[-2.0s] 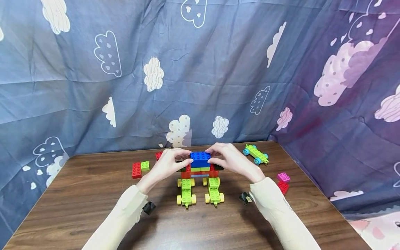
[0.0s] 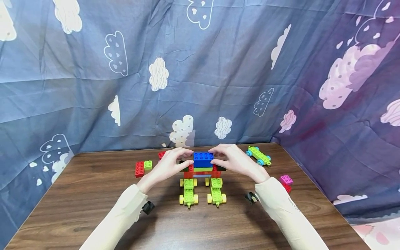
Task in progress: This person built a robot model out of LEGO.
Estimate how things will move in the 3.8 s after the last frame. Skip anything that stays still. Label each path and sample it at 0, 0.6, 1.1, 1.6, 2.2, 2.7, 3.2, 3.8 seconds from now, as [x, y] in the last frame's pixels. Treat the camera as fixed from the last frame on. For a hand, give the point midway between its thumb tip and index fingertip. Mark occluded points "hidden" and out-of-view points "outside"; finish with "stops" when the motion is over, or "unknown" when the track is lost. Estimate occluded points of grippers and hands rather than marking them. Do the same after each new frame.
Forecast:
red 2x4 building brick: [163, 154] [163, 154] [163, 154] [163, 154] [163, 154] [159, 153] [159, 152] [158, 147]
left hand: [200, 159] [178, 152] [167, 151] [168, 151] [165, 154] [160, 154] [161, 154] [161, 147]

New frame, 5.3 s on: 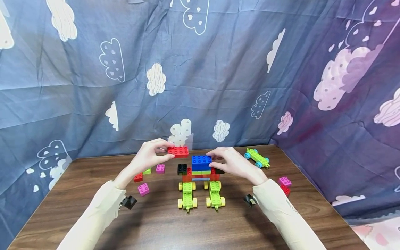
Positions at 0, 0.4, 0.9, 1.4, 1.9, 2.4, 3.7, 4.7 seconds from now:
red 2x4 building brick: [178, 151] [186, 152] [190, 155] stops
left hand: [181, 152] [188, 152] [193, 155] [195, 157] stops

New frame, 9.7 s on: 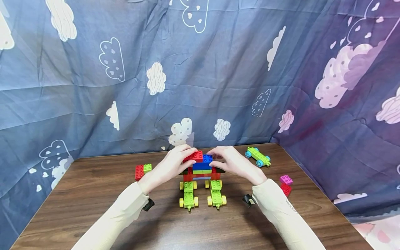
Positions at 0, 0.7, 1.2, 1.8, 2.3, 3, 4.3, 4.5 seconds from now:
red 2x4 building brick: [286, 190] [286, 190] [286, 190] [286, 190] [286, 190] [286, 190] [285, 199] [285, 199]
left hand: [204, 158] [204, 158] [205, 158] [196, 156] [192, 156] stops
right hand: [215, 161] [214, 160] [214, 161] [216, 161] [231, 162] [267, 174] [292, 202] [291, 201]

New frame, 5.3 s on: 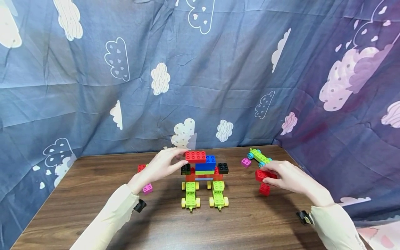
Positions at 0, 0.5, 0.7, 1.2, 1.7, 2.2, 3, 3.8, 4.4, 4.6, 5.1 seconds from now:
red 2x4 building brick: [266, 176] [246, 165] [238, 161] [225, 156] [216, 156] stops
right hand: [268, 177] [247, 166] [240, 162] [226, 158] [218, 157] stops

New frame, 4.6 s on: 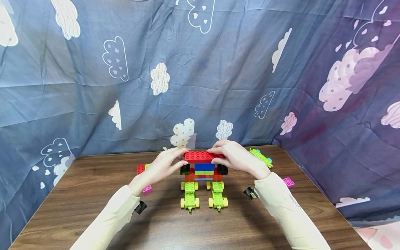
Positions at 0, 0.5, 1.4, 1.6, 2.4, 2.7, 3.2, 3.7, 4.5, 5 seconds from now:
left hand: [195, 158] [195, 158] [195, 158] [195, 158] [177, 156] [157, 159] [150, 170] [147, 172] [146, 168] [139, 169]
right hand: [215, 158] [216, 158] [226, 157] stops

